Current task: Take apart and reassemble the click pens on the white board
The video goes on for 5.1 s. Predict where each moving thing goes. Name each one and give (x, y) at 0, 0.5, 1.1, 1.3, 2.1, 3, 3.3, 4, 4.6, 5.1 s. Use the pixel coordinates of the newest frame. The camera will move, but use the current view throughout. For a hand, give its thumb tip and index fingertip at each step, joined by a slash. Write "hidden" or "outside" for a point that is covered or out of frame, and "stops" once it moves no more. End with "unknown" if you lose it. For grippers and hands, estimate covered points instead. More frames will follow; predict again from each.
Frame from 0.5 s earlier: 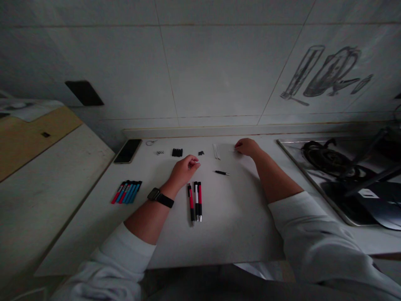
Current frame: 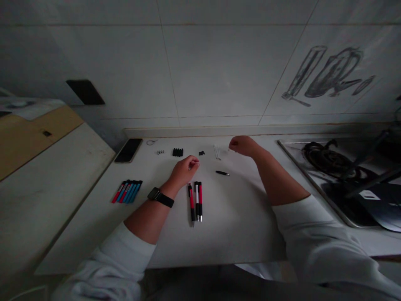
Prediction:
black pen grip section: (221, 172) (221, 172) (200, 157) (200, 158) (198, 159) (199, 157) (197, 159) (196, 161) (191, 154) (183, 153)
silver pen tip: (228, 174) (228, 174) (202, 163) (194, 159) hidden hidden hidden hidden hidden hidden
left hand: (198, 165)/(198, 163) (197, 162)/(198, 163) (195, 159)/(195, 164) (193, 160)/(194, 162) (193, 158)/(191, 166) (177, 149)/(178, 157) (154, 155)/(157, 154) (159, 158)/(157, 157) (158, 156)/(155, 156) (133, 152)/(132, 149)
right hand: (231, 148)/(230, 149) (208, 166)/(208, 163) (202, 155)/(206, 155) (201, 155)/(204, 157) (199, 157)/(200, 163) (202, 159)/(201, 156) (200, 162)/(199, 159) (198, 163)/(197, 160) (196, 153)/(191, 152) (186, 150)/(185, 150)

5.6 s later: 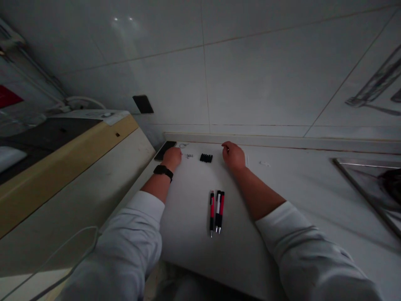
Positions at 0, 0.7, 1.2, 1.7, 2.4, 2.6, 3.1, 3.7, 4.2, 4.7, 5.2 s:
red click pen with black clip: (222, 207) (222, 207) (222, 207) (222, 207) (222, 208) (226, 211) (237, 183) (224, 178) stops
black pen grip section: (220, 222) (220, 222) (220, 222) (220, 222) (220, 222) (220, 222) (232, 178) (236, 177) (235, 180) stops
silver pen tip: (219, 230) (219, 230) (219, 230) (219, 230) (219, 231) (216, 231) (227, 175) (243, 176) hidden hidden hidden
left hand: (180, 155)/(181, 156) (183, 158)/(182, 155) (181, 158)/(182, 156) (186, 157)/(186, 157) (211, 156)/(209, 161) (221, 171)/(220, 174) (227, 184)/(230, 175) (226, 180)/(229, 179) (223, 180)/(223, 176) stops
right hand: (226, 148)/(222, 146) (253, 166)/(247, 163) (246, 169)/(240, 167) (244, 169)/(238, 168) (231, 200)/(222, 199) (232, 204)/(224, 204) (240, 185)/(237, 184) (243, 177)/(240, 179) (240, 182)/(237, 181) (239, 182)/(236, 184) (239, 184)/(236, 181)

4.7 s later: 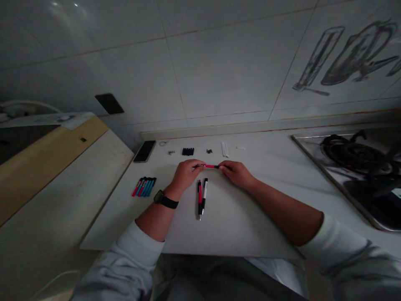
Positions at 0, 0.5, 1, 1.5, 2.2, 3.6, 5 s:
red click pen with black clip: (207, 166) (207, 166) (207, 165) (207, 166) (207, 166) (198, 162) (201, 165)
black pen grip section: (217, 166) (218, 166) (219, 165) (218, 166) (220, 167) (228, 166) (227, 166)
left hand: (205, 167)/(206, 166) (206, 167)/(206, 166) (205, 166)/(206, 166) (206, 167)/(207, 166) (205, 167)/(206, 165) (198, 164)/(197, 161) (198, 166)/(199, 164)

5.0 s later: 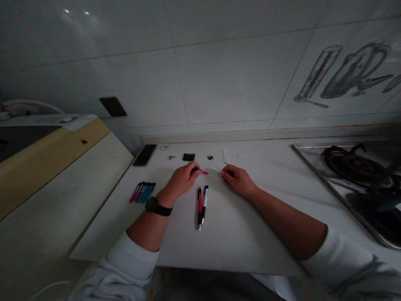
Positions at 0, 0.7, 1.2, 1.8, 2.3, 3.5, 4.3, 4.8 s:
red click pen with black clip: (202, 171) (192, 168) (157, 186) (154, 186) hidden (152, 194) stops
black pen grip section: (228, 173) (227, 174) (228, 174) (227, 173) (228, 172) (215, 171) (209, 167) (210, 168)
white ink refill: (216, 170) (215, 171) (215, 171) (215, 171) (215, 169) hidden (210, 158) (210, 159)
left hand: (199, 172)/(200, 170) (191, 161)/(188, 155) (163, 179)/(163, 175) (158, 188)/(158, 187) (171, 178)/(168, 175) (215, 176)/(214, 175) (210, 172)/(208, 171) (211, 173)/(209, 172)
right hand: (223, 174)/(222, 176) (222, 175)/(222, 177) (222, 175)/(222, 177) (222, 175)/(222, 177) (221, 172)/(221, 174) (219, 167)/(219, 167) (254, 157)/(254, 157) (255, 158)/(252, 157)

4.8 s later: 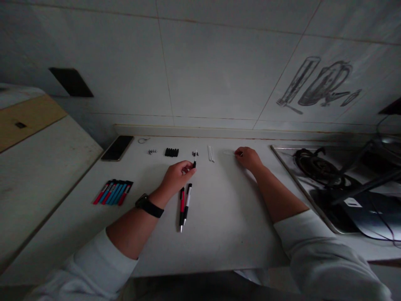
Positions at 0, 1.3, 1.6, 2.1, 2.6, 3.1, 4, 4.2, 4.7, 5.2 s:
black pen grip section: (194, 165) (196, 166) (199, 168) (193, 170) (188, 169) (187, 170) hidden hidden hidden hidden
white ink refill: (195, 156) (202, 157) (207, 163) (203, 167) (205, 160) (221, 145) hidden hidden hidden hidden
left hand: (195, 170)/(193, 170) (196, 171)/(196, 169) (197, 173)/(198, 171) (198, 171)/(200, 170) (195, 169)/(196, 169) (196, 171)/(196, 170) (187, 160)/(187, 161) stops
right hand: (238, 156)/(235, 155) (226, 153)/(224, 151) (207, 159)/(208, 160) (204, 165)/(204, 165) (211, 157)/(210, 157) (219, 137)/(220, 140) (186, 159)/(187, 158) (188, 154)/(190, 153) (201, 150)/(200, 150) (201, 155)/(198, 153)

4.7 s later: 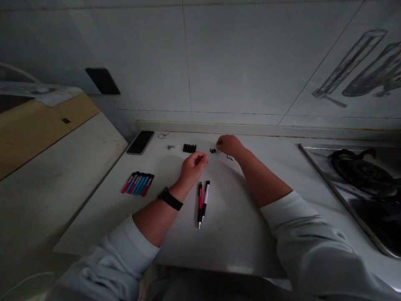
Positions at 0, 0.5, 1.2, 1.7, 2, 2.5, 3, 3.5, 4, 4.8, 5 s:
black pen grip section: hidden hidden hidden (201, 162) (207, 168) (213, 162) stops
silver pen tip: hidden hidden hidden hidden (213, 167) (208, 162) hidden hidden hidden hidden (194, 151)
left hand: (207, 157)/(207, 159) (207, 157)/(207, 159) (208, 157)/(207, 159) (210, 162)/(205, 159) (213, 171)/(208, 167) (211, 165)/(211, 163) (207, 160)/(205, 168) (207, 157)/(204, 167) (208, 158)/(203, 169) (203, 156)/(202, 166) (196, 152)/(195, 156)
right hand: (219, 147)/(217, 147) (219, 152)/(215, 150) (213, 153)/(213, 148) (214, 147)/(214, 145) (212, 167)/(213, 170) (218, 160)/(219, 163) (216, 160)/(218, 163) (216, 161)/(216, 161) (211, 166)/(212, 162) stops

